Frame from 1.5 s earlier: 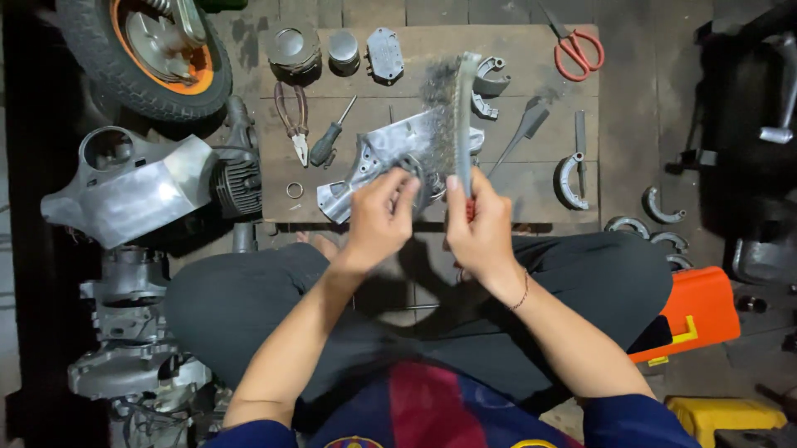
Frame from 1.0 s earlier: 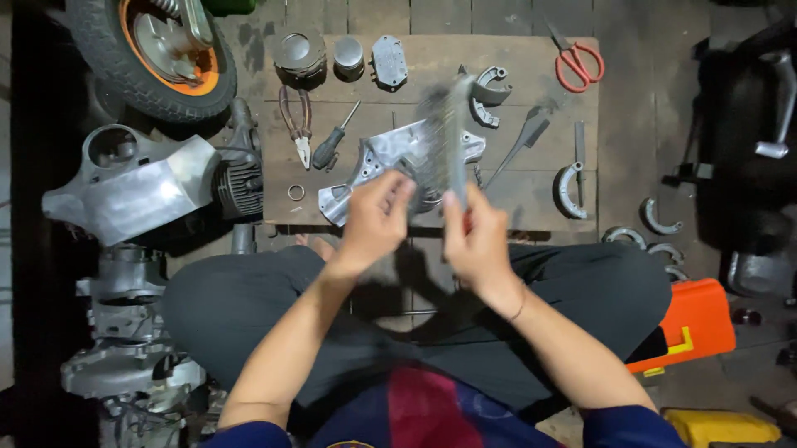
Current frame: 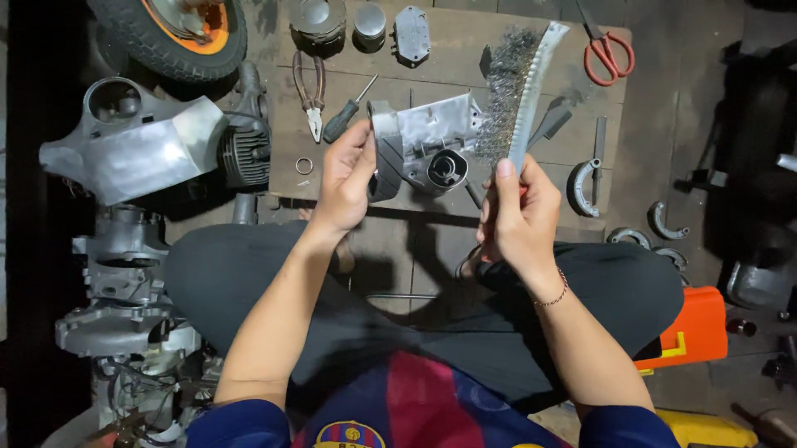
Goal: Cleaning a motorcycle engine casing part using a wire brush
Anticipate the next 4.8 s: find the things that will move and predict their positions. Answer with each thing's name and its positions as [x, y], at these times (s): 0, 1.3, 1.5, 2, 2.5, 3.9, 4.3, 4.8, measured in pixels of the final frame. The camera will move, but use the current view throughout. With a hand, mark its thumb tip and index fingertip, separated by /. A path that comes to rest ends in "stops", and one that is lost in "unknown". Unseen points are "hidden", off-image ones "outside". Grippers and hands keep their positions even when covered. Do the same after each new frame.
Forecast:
wire brush with red handle: [523, 112] [534, 106] [478, 138] [502, 117] [495, 109] [492, 113] [493, 121] [481, 132]
curved gray brake shoe: [384, 149] [421, 163] [418, 166] [425, 165] [428, 173] [388, 145] [430, 168] [423, 165]
left hand: [372, 132]/[397, 124] [414, 161]/[412, 177] [416, 164]/[413, 180] [420, 163]/[416, 176] [420, 170]/[419, 188] [377, 130]/[390, 148] [428, 170]/[424, 181] [418, 165]/[415, 181]
right hand: [505, 162]/[484, 187] [512, 164]/[495, 191] [474, 191]/[466, 216] [494, 173]/[492, 202] [491, 157]/[495, 185] [496, 165]/[496, 174] [494, 169]/[492, 178] [484, 178]/[480, 193]

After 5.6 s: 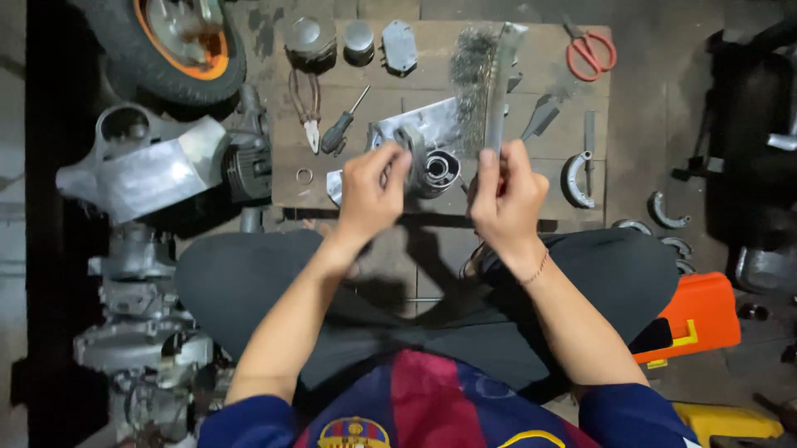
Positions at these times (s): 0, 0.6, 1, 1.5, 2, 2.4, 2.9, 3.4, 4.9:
wire brush with red handle: [494, 105] [483, 107] [435, 138] [470, 103] [467, 101] [491, 100] [453, 123] [403, 154] [382, 186]
curved gray brake shoe: [410, 162] [403, 155] [406, 160] [397, 167] [369, 150] [372, 146] [355, 145] [360, 150] [350, 169]
left hand: [406, 155]/[404, 167] [396, 146]/[399, 162] [409, 153]/[406, 171] [385, 160]/[389, 182] [356, 121]/[377, 124] [359, 124]/[372, 122] [338, 115]/[354, 122] [341, 122]/[358, 121] [347, 135]/[364, 145]
right hand: [493, 155]/[486, 178] [486, 157]/[481, 169] [450, 174]/[458, 184] [473, 147]/[473, 159] [470, 144]/[473, 157] [491, 137]/[477, 148] [458, 159]/[447, 173] [424, 187]/[431, 194] [412, 211]/[425, 224]

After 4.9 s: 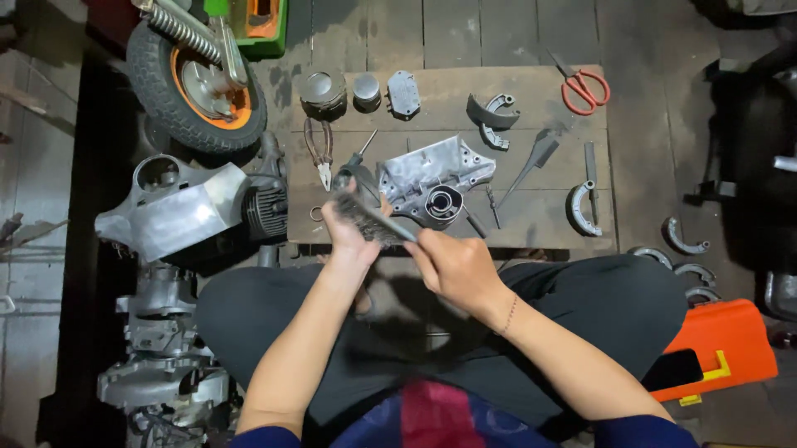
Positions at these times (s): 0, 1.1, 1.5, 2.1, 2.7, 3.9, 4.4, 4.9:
wire brush with red handle: [384, 224] [404, 195] [421, 178] [415, 184] [409, 190] [418, 184] [392, 222] [417, 177]
curved gray brake shoe: [355, 209] [360, 199] [357, 187] [355, 195] [357, 196] [344, 193] stops
left hand: [352, 179]/[368, 187] [348, 180]/[362, 185] [343, 175]/[353, 173] [337, 182]/[345, 179] [340, 180]/[349, 181] [326, 177]/[338, 182] [343, 173]/[365, 179] [334, 180]/[352, 184]
right hand: [412, 246]/[426, 257] [425, 221]/[436, 234] [436, 208]/[441, 218] [434, 211]/[439, 222] [424, 214]/[429, 225] [436, 211]/[442, 227] [414, 241]/[422, 248] [433, 205]/[440, 217]

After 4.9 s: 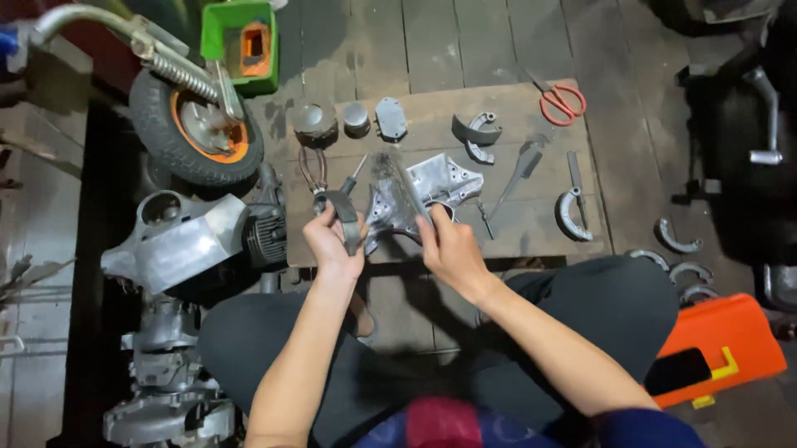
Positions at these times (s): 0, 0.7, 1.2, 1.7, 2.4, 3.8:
wire brush with red handle: [406, 195] [383, 232] [397, 214] [388, 237] [414, 194] [430, 172]
curved gray brake shoe: [344, 217] [343, 215] [345, 216] [354, 215] [374, 217] [376, 214]
left hand: [328, 203]/[346, 206] [333, 205]/[347, 197] [331, 203]/[342, 204] [345, 202]/[355, 203] [368, 206]/[376, 204] [371, 216]/[382, 209]
right hand: [423, 221]/[430, 232] [408, 253]/[420, 265] [415, 235]/[424, 248] [405, 254]/[416, 262] [426, 221]/[432, 235] [440, 204]/[441, 217]

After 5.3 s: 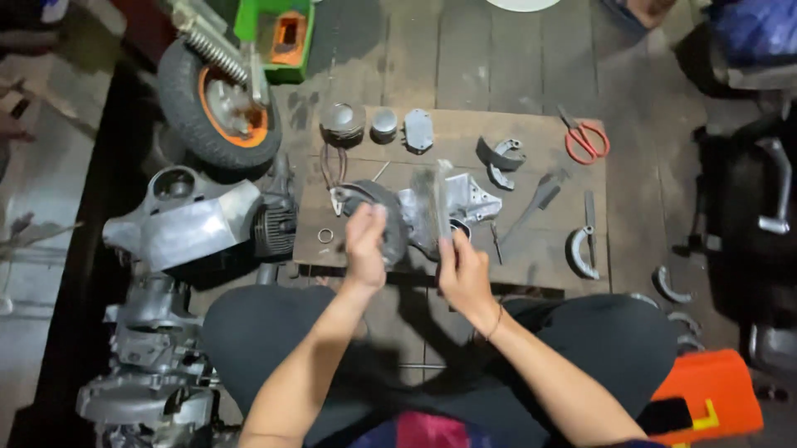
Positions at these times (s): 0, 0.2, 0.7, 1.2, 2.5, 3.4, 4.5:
wire brush with red handle: [440, 214] [453, 226] [454, 201] [443, 237] [433, 230] [445, 217] [458, 198]
curved gray brake shoe: [384, 212] [378, 210] [377, 207] [388, 203] [386, 212] [403, 217] [396, 217]
left hand: [377, 214]/[385, 214] [372, 203]/[380, 208] [369, 197]/[381, 212] [382, 201]/[391, 212] [379, 214]/[396, 207] [403, 222]/[408, 234] [395, 225]/[400, 239]
right hand: [448, 240]/[448, 260] [456, 252]/[457, 279] [462, 231]/[464, 246] [445, 259]/[452, 268] [447, 253]/[456, 266] [456, 245]/[464, 262] [467, 232]/[472, 248]

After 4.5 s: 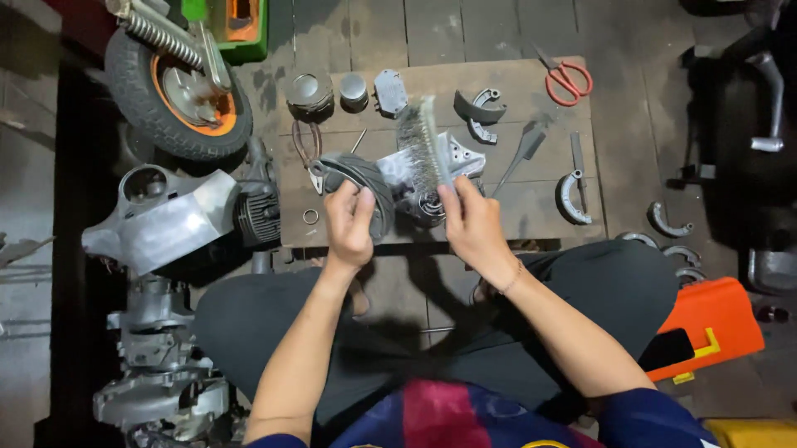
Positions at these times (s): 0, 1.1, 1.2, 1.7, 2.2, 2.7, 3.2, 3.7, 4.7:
wire brush with red handle: [431, 156] [456, 147] [419, 175] [441, 159] [412, 184] [449, 158] [404, 203] [421, 179] [411, 196]
curved gray brake shoe: [367, 184] [373, 182] [372, 182] [404, 199] [365, 181] [407, 202] [347, 192] [370, 203] [358, 194]
left hand: [368, 193]/[375, 208] [365, 183]/[377, 180] [361, 177]/[380, 183] [406, 199]/[397, 227] [358, 177]/[364, 207] [406, 203]/[404, 229] [330, 187]/[355, 200] [355, 201]/[378, 208] [339, 187]/[365, 200]
right hand: [444, 190]/[451, 206] [463, 184]/[456, 209] [438, 209]/[446, 226] [452, 198]/[457, 220] [427, 217]/[431, 234] [452, 196]/[451, 218] [415, 234]/[416, 244] [424, 214]/[420, 238] [420, 227]/[429, 247]

